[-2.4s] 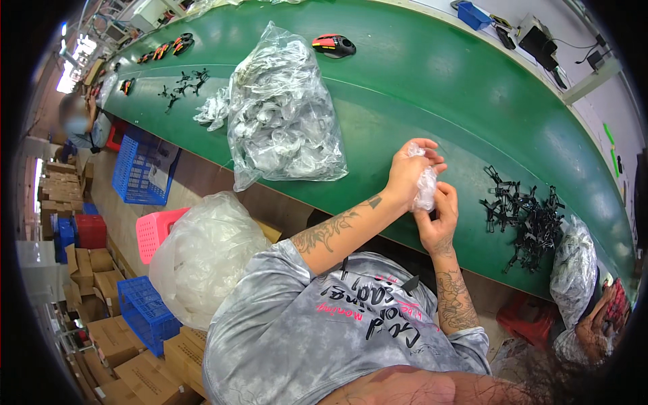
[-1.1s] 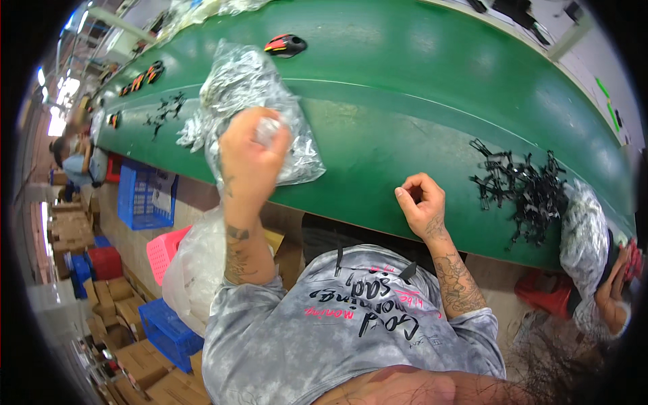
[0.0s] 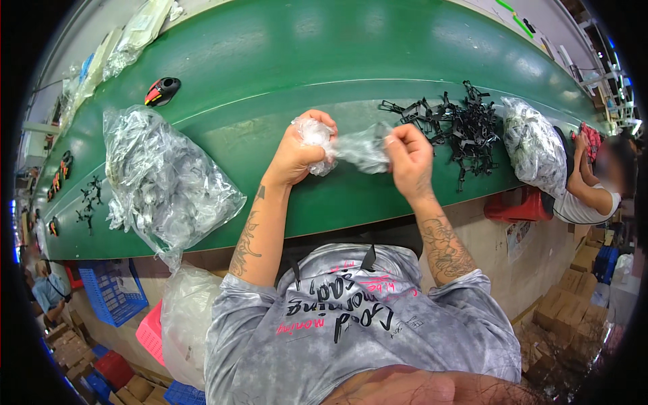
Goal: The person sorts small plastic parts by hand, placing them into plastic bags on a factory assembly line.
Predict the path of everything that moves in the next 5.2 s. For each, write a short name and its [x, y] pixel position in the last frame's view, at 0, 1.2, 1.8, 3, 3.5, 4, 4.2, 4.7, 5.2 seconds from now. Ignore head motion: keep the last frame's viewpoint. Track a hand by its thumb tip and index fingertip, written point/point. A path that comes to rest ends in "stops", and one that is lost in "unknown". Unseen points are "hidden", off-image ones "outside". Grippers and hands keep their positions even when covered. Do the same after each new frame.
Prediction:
crumpled wad of clear plastic bags: [316, 144] [316, 143] [320, 144] [149, 199] [258, 139] [324, 150] [313, 146] [323, 148] [312, 144]
small clear plastic bag: [362, 149] [446, 115] [430, 112] hidden hidden hidden hidden hidden hidden
small clear plastic bag: hidden hidden hidden hidden [303, 129] [349, 135] [347, 136] [347, 123] [425, 116]
left hand: [325, 152]/[328, 125] [333, 147]/[331, 124] [323, 135]/[338, 117] [147, 206]/[141, 195] [276, 119]/[269, 121] [324, 118]/[328, 124] [302, 113]/[309, 118] [335, 129]/[336, 134] [312, 115]/[319, 125]
right hand: [387, 137]/[387, 143] [471, 96]/[470, 110] [431, 120]/[431, 124] [339, 174]/[341, 172] [345, 169]/[345, 157] [365, 139]/[358, 140] [372, 135]/[367, 138] [374, 134]/[373, 153] [442, 117]/[453, 122]

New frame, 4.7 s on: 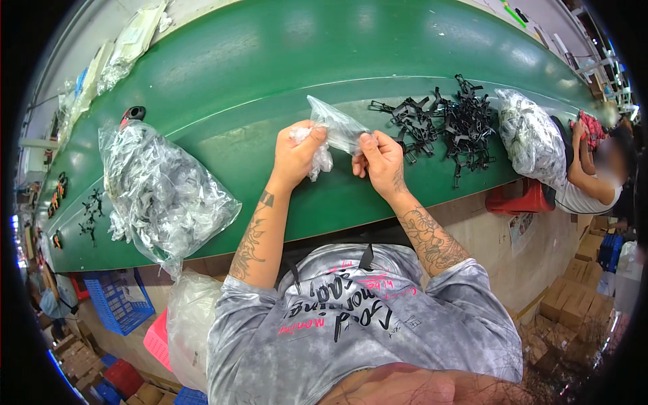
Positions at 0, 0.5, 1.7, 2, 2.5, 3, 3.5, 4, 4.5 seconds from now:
crumpled wad of clear plastic bags: [315, 152] [304, 148] [315, 148] [316, 147] [302, 153] [172, 206] [146, 212] [296, 164] [337, 170]
small clear plastic bag: [337, 125] [415, 114] [457, 102] [457, 118] hidden hidden hidden hidden hidden
small clear plastic bag: hidden hidden hidden hidden hidden hidden hidden [311, 115] [367, 155]
left hand: [325, 132]/[327, 137] [302, 119]/[309, 129] [312, 122]/[318, 126] [311, 121]/[324, 117] [302, 140]/[290, 130] [172, 212]/[169, 202] [150, 214]/[143, 204] [299, 133]/[299, 136] [357, 165]/[355, 152]
right hand: [365, 135]/[365, 153] [432, 114]/[444, 119] [470, 92]/[480, 89] [471, 98]/[480, 94] [333, 185]/[327, 174] [351, 271]/[309, 318] [234, 400]/outside [298, 364]/[290, 382] [373, 152]/[371, 140]

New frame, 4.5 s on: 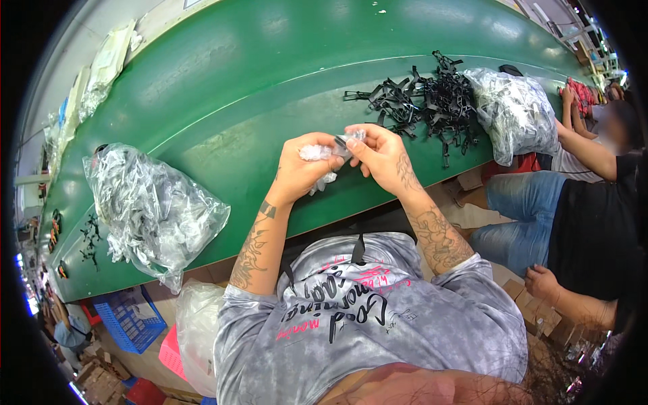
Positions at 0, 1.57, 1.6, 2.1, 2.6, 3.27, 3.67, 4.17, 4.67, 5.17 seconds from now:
crumpled wad of clear plastic bags: [319, 164] [310, 164] [312, 167] [302, 188] [247, 284] hidden hidden hidden hidden hidden
small clear plastic bag: [347, 145] [356, 130] [349, 133] [385, 109] [431, 71] [386, 81] [281, 121] [296, 115] [303, 104] [296, 101]
cardboard box with big white plastic bag: [198, 332] [198, 332] [198, 332] [198, 332] [198, 332] [198, 332] [239, 340] [239, 340] [231, 346] [232, 337]
left hand: [338, 157]/[335, 143] [330, 152]/[332, 140] [330, 158]/[332, 148] [313, 162]/[314, 170] [247, 267]/[248, 270] [263, 289]/[264, 294] [295, 289]/[297, 292] [297, 318]/[299, 320] [277, 315]/[275, 315] [308, 344]/[309, 338]
right hand: [353, 142]/[351, 129] [378, 133]/[378, 103] [366, 142]/[364, 109] [419, 112]/[426, 94] [441, 58]/[442, 41] [409, 79]/[413, 74] [301, 130]/[299, 132] [308, 131]/[305, 135] [322, 119]/[321, 120] [310, 111]/[308, 110]

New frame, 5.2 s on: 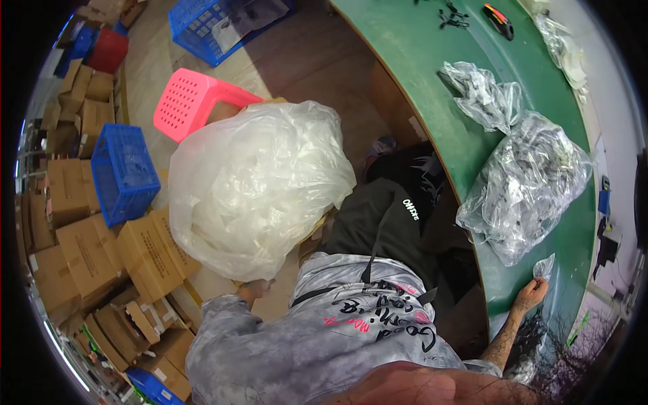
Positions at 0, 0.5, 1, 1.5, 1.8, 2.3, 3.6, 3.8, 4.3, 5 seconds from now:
crumpled wad of clear plastic bags: hidden [264, 242] [251, 177] [346, 164] hidden hidden hidden [305, 121] hidden hidden
large clear sack of bagged parts: [524, 184] [524, 184] [524, 184] [524, 184] [524, 184] [524, 184] [524, 184] [524, 184] [514, 145] [490, 90]
small clear plastic bag: [544, 267] [545, 265] [543, 269] [542, 246] [541, 238] [544, 230] [535, 237] [541, 241] [537, 231] [530, 218]
cardboard box with big white plastic bag: [258, 187] [246, 156] [219, 104] stops
left hand: [278, 275]/[281, 272] [253, 232]/[257, 227] [257, 163]/[261, 165] [354, 168]/[347, 169] [347, 176]/[343, 178] [353, 201]/[348, 201] [354, 131]/[349, 121] [320, 123]/[316, 113] [490, 135]/[540, 152] [441, 57]/[472, 60]
right hand: [538, 279]/[537, 276] [538, 278]/[537, 278] [537, 282]/[537, 281] [534, 261]/[533, 257] [533, 250]/[533, 246] [531, 238]/[532, 234] [517, 252]/[520, 247] [527, 254]/[538, 244] [521, 196]/[536, 185] [518, 236]/[533, 220]

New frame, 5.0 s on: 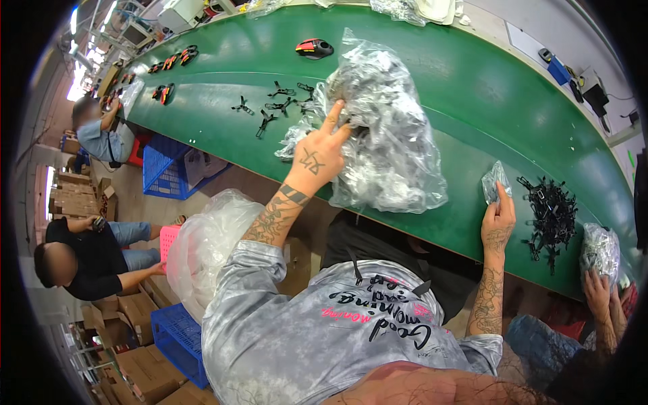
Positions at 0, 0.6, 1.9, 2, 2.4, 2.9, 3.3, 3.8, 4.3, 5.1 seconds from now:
crumpled wad of clear plastic bags: hidden hidden [457, 189] [455, 188] [458, 178] [450, 172] [439, 155] [445, 156] [444, 167] [451, 175]
large clear sack of bagged parts: [383, 132] [308, 109] [346, 114] stops
small clear plastic bag: [495, 182] [491, 181] [481, 184] [482, 185] [526, 166] hidden hidden hidden hidden hidden
left hand: [331, 149]/[351, 128] [281, 128]/[291, 105] [476, 165]/[478, 170] [475, 161]/[477, 170] [478, 157]/[480, 143] [459, 158]/[458, 151] [450, 144]/[459, 135] [458, 144]/[463, 138] [455, 157]/[459, 151] [462, 162]/[466, 158]
right hand: [496, 205]/[498, 182] [489, 203]/[493, 185] [497, 192]/[502, 188] [501, 192]/[509, 185] [526, 167]/[528, 167] [476, 213]/[484, 201] [498, 226]/[503, 214] [523, 236]/[518, 228] [520, 235]/[517, 228] [530, 241]/[524, 238]

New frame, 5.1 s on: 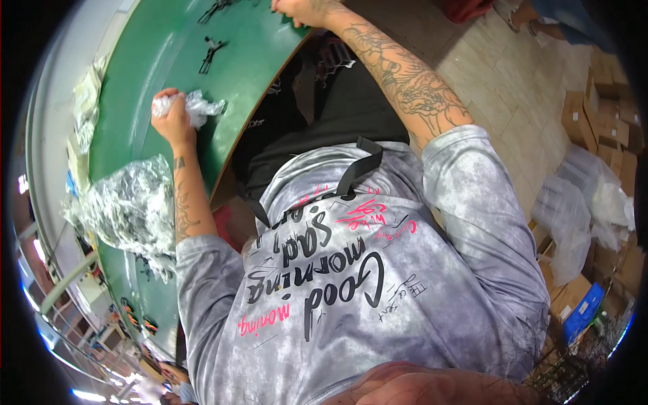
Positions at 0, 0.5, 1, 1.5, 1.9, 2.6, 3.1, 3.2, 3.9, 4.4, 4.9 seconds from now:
crumpled wad of clear plastic bags: [192, 106] [196, 104] [199, 102] [200, 104] [202, 101] [193, 139] [142, 209] [137, 219] [163, 171] [193, 147] [186, 142]
small clear plastic bag: hidden hidden hidden hidden hidden hidden hidden hidden [136, 147] [165, 105] [182, 102]
black Y-shaped plastic part: [211, 52] [211, 52] [211, 52] [211, 52] [211, 52] [200, 65] [202, 51] [202, 48] [206, 29] stops
left hand: [179, 95]/[175, 91] [181, 91]/[177, 86] [183, 89]/[179, 87] [184, 90]/[180, 87] [185, 90]/[181, 86] [176, 119]/[180, 121] [145, 223]/[140, 222] [139, 226]/[135, 225] [137, 150]/[143, 160] [167, 120]/[168, 111] [165, 125]/[167, 126]
right hand: [278, 0]/[274, 9] outside/[280, 6] [282, 4]/[281, 8] [284, 3]/[283, 8] [289, 2]/[287, 8] [202, 83]/[187, 82] [180, 53]/[173, 49] [171, 61]/[164, 58] [153, 140]/[159, 134] [184, 95]/[182, 92] [192, 79]/[197, 73]

